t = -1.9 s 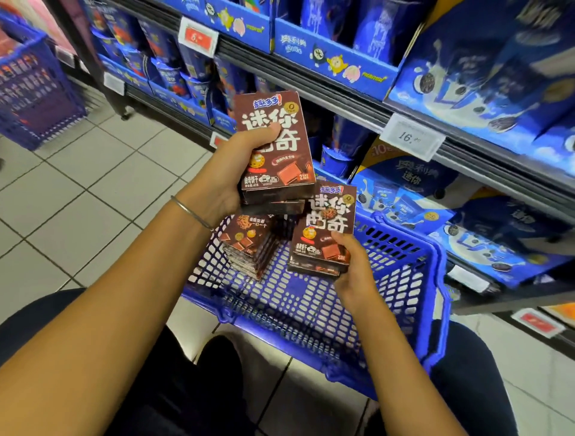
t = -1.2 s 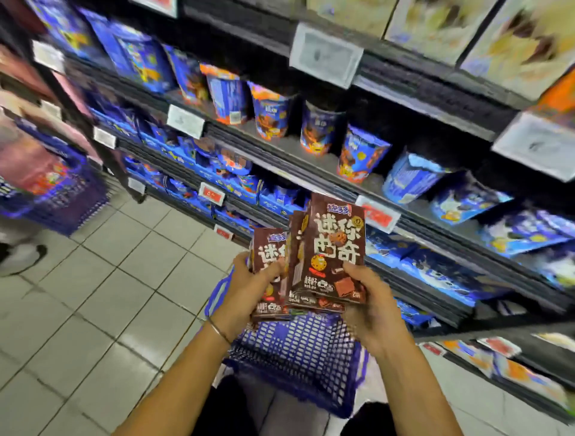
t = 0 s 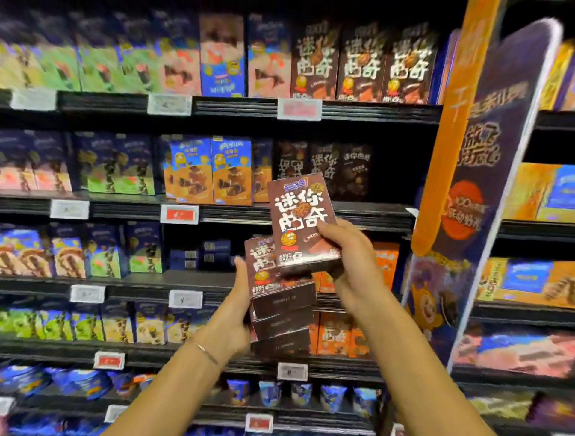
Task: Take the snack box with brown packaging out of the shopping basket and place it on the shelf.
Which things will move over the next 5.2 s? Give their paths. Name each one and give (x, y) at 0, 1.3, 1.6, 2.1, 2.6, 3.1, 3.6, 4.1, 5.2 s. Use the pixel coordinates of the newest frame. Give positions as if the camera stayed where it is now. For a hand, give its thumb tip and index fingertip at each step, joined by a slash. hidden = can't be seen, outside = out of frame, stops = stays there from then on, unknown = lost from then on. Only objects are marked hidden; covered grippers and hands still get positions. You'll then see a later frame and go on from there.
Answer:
brown mini cookie box: (304, 220) (332, 168) (328, 169) (327, 163) stops
brown mini cookie box: (272, 272) (282, 262) (286, 265) (284, 264) (281, 271) (312, 220) (359, 168) (361, 170) (364, 162)
brown mini cookie box: (282, 322) (284, 312) (286, 312) (285, 312) (280, 323) (269, 259) (269, 200) (282, 166) (312, 185)
brown mini cookie box: (282, 343) (283, 328) (284, 328) (283, 328) (280, 333) hidden hidden hidden hidden
left hand: (242, 251)/(284, 277) (259, 251)/(292, 276) (265, 250)/(293, 280) (262, 252)/(291, 279) (251, 259)/(280, 270) (264, 240)/(252, 237) (258, 184)/(252, 177) (270, 150)/(258, 146) (303, 172)/(281, 166)
right hand: (316, 227)/(311, 221) (342, 183)/(345, 187) (335, 184)/(341, 188) (330, 170)/(343, 168) (295, 252)/(304, 249) (327, 215)/(330, 201) (373, 162)/(385, 158) (375, 179)/(382, 175) (338, 172)/(329, 173)

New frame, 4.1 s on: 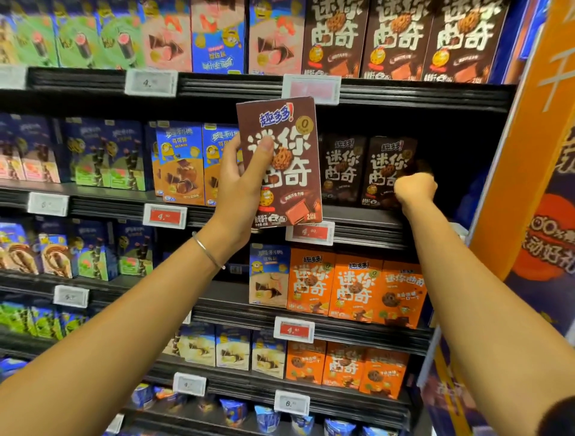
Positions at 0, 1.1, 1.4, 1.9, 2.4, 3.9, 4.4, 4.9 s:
brown mini cookie box: (281, 164) (321, 191) (331, 190) (343, 167) (303, 168) (304, 193) stops
brown mini cookie box: hidden hidden (287, 148) (246, 176) (244, 179) (365, 173) (350, 172) (344, 171)
left hand: (267, 142)/(254, 137) (309, 173)/(284, 164) (302, 160)/(294, 164) (235, 157)/(217, 147) (232, 163)/(219, 151) (345, 155)/(329, 121) (330, 180)/(324, 129) (333, 176)/(317, 151)
right hand: (405, 183)/(413, 178) (356, 174)/(345, 174) (345, 184)/(345, 179) (353, 162)/(362, 158) (317, 171)/(322, 175) (370, 176)/(389, 169) (362, 178)/(376, 177) (352, 179)/(364, 179)

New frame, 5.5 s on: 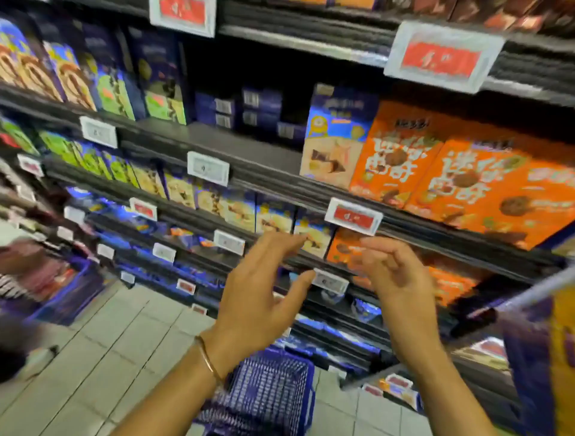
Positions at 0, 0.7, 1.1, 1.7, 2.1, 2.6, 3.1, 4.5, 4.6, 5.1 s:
brown mini cookie box: hidden (223, 357) (227, 357) (235, 369) (238, 373) (240, 374) (233, 374) (275, 276) (294, 254) (459, 50)
brown mini cookie box: hidden hidden hidden (221, 358) (224, 362) (227, 364) hidden (231, 216) (238, 167) outside
left hand: (310, 267)/(307, 238) (222, 371)/(216, 361) (223, 368)/(216, 353) (238, 374)/(218, 364) (242, 374)/(217, 366) (242, 373)/(220, 367) (234, 366)/(225, 371) (224, 233)/(231, 227) (242, 179)/(248, 176) unknown
right hand: (360, 256)/(360, 247) (247, 377)/(246, 381) (237, 368)/(233, 375) (245, 364)/(228, 373) (253, 360)/(234, 370) (244, 363)/(231, 371) (239, 362)/(228, 369) (276, 254)/(276, 233) (309, 217)/(303, 195) unknown

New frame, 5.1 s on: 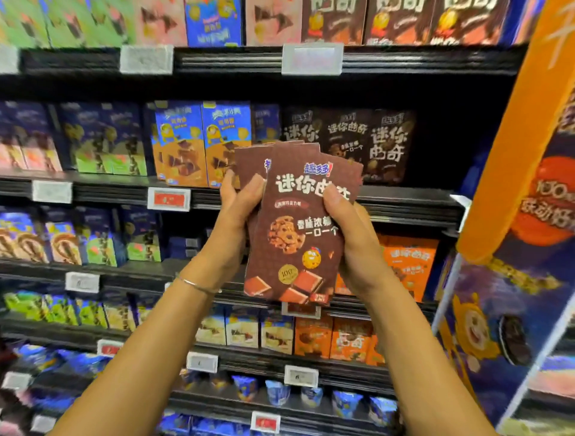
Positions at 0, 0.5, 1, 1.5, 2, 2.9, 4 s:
brown mini cookie box: (301, 227) (356, 180) (410, 149) (403, 149) (392, 147) (393, 128) (393, 128)
brown mini cookie box: (254, 164) (287, 176) (300, 166) (301, 157) (303, 155) (309, 145) (305, 147)
left hand: (280, 174)/(248, 168) (287, 147)/(271, 146) (287, 139)/(276, 138) (289, 128)/(282, 128) (291, 126)/(281, 125) (260, 107)/(255, 112) (228, 112)/(224, 114)
right hand: (319, 186)/(297, 190) (376, 141)/(359, 147) (434, 116)/(451, 121) (420, 141)/(431, 140) (407, 144)/(419, 146) (308, 149)/(322, 133) (300, 151)/(332, 145)

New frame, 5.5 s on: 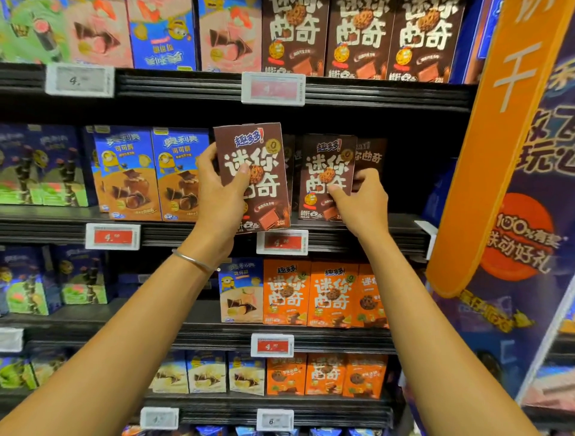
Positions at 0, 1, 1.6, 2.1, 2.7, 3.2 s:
brown mini cookie box: (255, 177) (326, 167) (376, 176) (370, 179) stops
left hand: (240, 162)/(220, 146) (314, 153)/(293, 131) (332, 165)/(302, 115) (335, 166)/(298, 157) (325, 169)/(301, 160) (333, 149)/(295, 141)
right hand: (330, 183)/(352, 176) (336, 185)/(351, 170) (386, 189)/(395, 179) (352, 192)/(373, 178) (351, 189)/(369, 178) (364, 164)/(394, 165)

